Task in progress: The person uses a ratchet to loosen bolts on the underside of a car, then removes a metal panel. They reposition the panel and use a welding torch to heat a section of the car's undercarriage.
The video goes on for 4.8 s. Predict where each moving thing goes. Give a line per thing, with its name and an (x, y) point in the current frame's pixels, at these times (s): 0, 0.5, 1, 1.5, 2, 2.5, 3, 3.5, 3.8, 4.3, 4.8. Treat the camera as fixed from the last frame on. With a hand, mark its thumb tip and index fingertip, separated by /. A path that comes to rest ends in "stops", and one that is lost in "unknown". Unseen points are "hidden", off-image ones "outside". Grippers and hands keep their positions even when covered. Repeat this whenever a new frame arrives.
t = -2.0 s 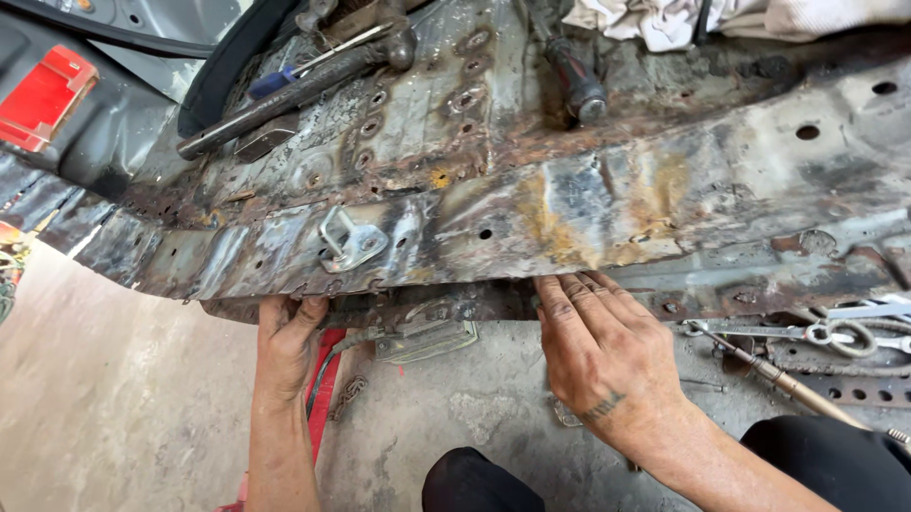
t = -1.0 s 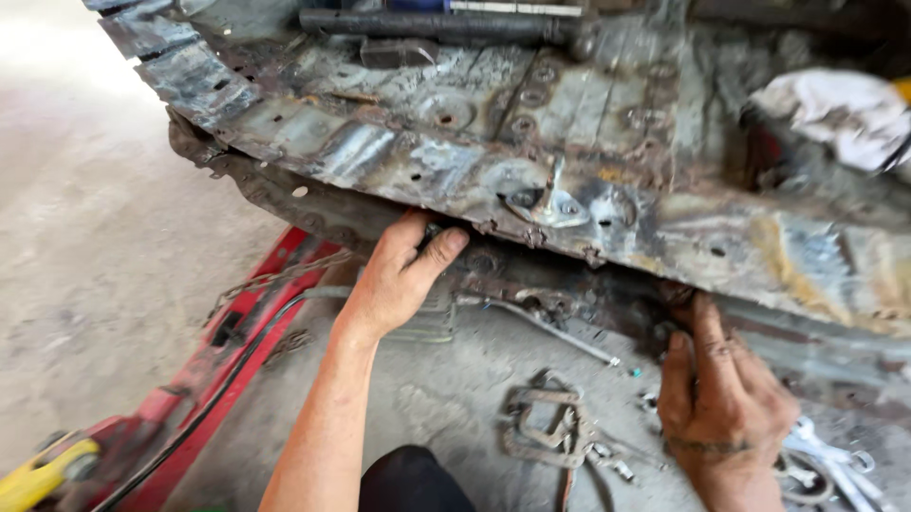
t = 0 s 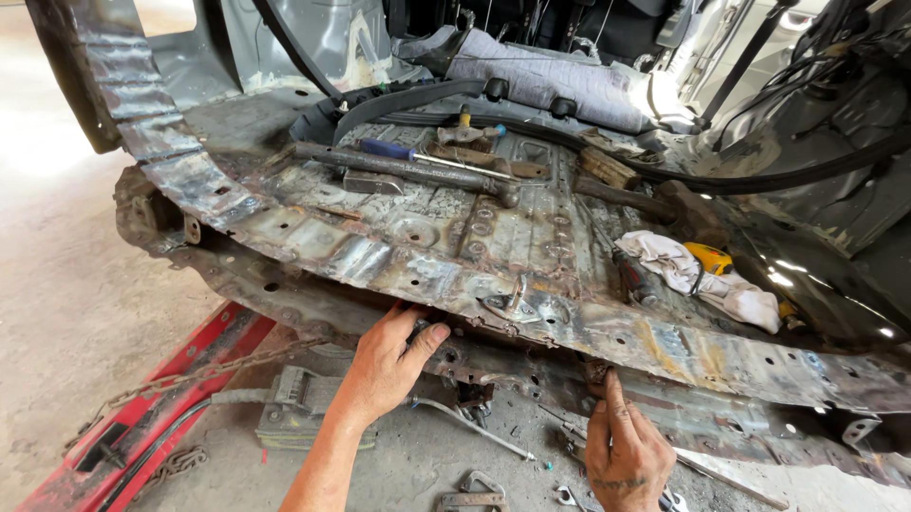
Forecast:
right hand: (604, 405)/(612, 369) (601, 406)/(611, 368) (617, 350)/(623, 305) (628, 356)/(622, 308) (624, 363)/(625, 309) (633, 362)/(627, 310) (638, 355)/(628, 309) (625, 358)/(622, 310) (616, 361)/(615, 314) (601, 366)/(601, 319) (572, 363)/(574, 317)

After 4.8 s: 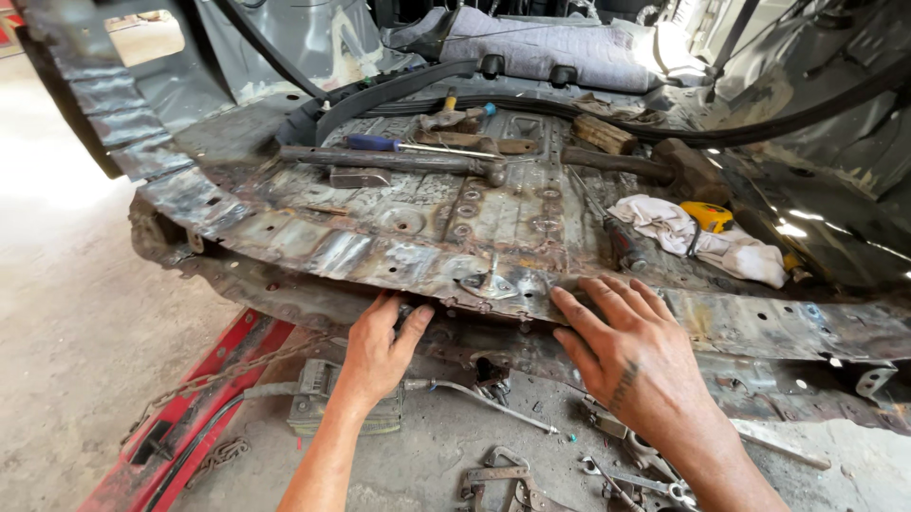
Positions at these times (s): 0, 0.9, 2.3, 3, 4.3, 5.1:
right hand: (559, 334)/(559, 288) (551, 322)/(535, 283) (590, 325)/(597, 285) (601, 324)/(613, 288) stops

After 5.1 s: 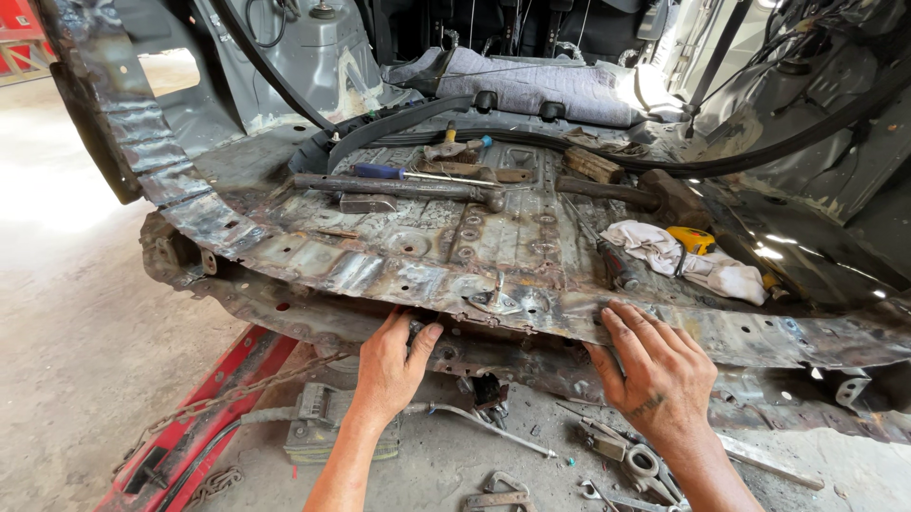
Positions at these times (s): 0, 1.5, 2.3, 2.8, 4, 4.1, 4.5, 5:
left hand: (438, 324)/(423, 310) (449, 320)/(429, 316) (449, 320)/(433, 304) (454, 316)/(433, 315) (436, 323)/(419, 311) (433, 324)/(415, 312) (417, 329)/(400, 321) (390, 388)/(387, 370)
right hand: (595, 343)/(608, 309) (608, 330)/(620, 300) (625, 323)/(637, 304) (626, 317)/(639, 295) (600, 341)/(608, 306) (594, 343)/(606, 306) (588, 340)/(599, 311) (607, 370)/(600, 347)

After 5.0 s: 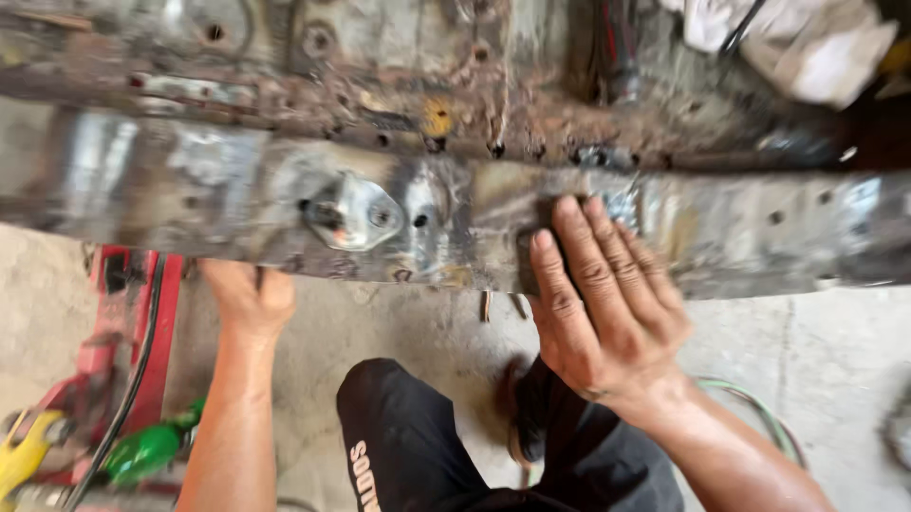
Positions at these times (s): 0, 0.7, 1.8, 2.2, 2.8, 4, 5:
blue-handled screwdriver: outside outside outside outside (201, 165) (546, 261) outside
left hand: (281, 238)/(273, 208) (426, 480)/(414, 449) outside outside (237, 234)/(260, 245) (517, 288)/(553, 323) (506, 181)/(534, 150)
right hand: (546, 259)/(541, 228) (516, 305)/(500, 239) (528, 374)/(546, 315) (532, 361)/(541, 303) (437, 395)/(455, 334) (751, 444)/(735, 358) unknown

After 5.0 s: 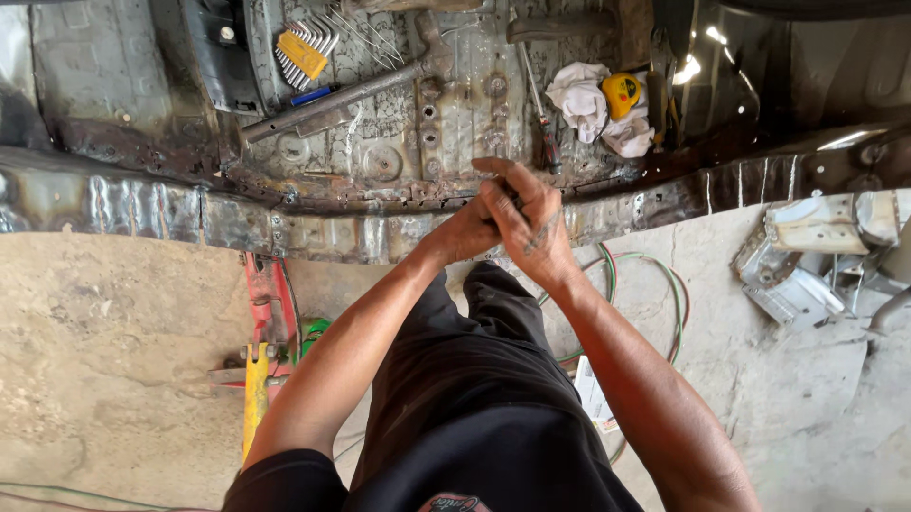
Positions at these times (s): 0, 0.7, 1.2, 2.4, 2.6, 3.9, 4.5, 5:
blue-handled screwdriver: (510, 199) (531, 217) (510, 210) (513, 206) (496, 207) (534, 206) (532, 210) (543, 208)
left hand: (522, 233)/(528, 218) (528, 239)/(531, 231) (512, 222)/(512, 220) (494, 233)/(493, 217) (500, 231)/(488, 209) (499, 253)/(501, 261) (460, 262)/(477, 268) unknown
right hand: (492, 186)/(482, 166) (509, 179)/(513, 219) (480, 202)/(490, 215) (486, 181)/(497, 208) (482, 234)/(472, 234) (574, 204)/(574, 185) (571, 214)/(580, 213) (589, 213)/(570, 188)

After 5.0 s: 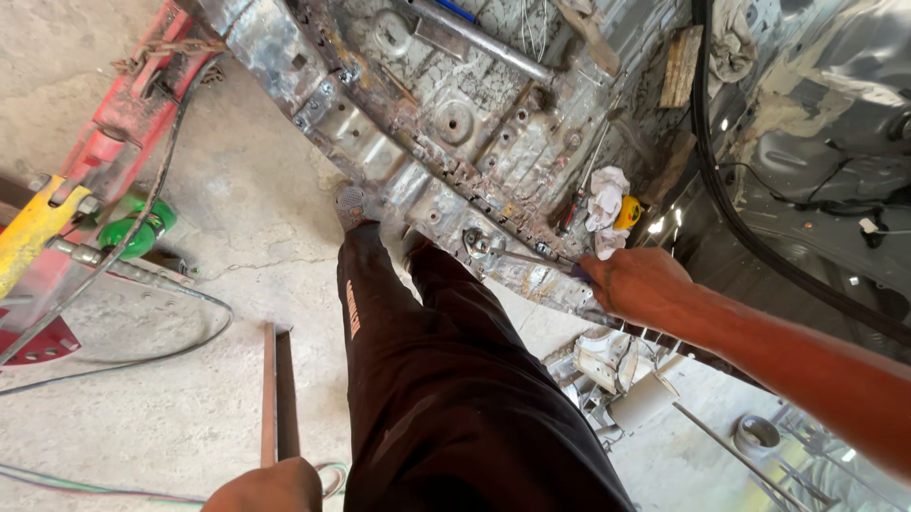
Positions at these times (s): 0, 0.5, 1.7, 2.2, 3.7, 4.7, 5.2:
blue-handled screwdriver: (555, 263) (556, 268) (557, 273) (567, 273) (580, 266) hidden hidden
right hand: (595, 292)/(585, 263) (585, 289)/(580, 273) (602, 305)/(601, 305) (609, 300)/(609, 287) (621, 257)/(629, 248) (544, 255)/(528, 243) (564, 262)/(526, 211)

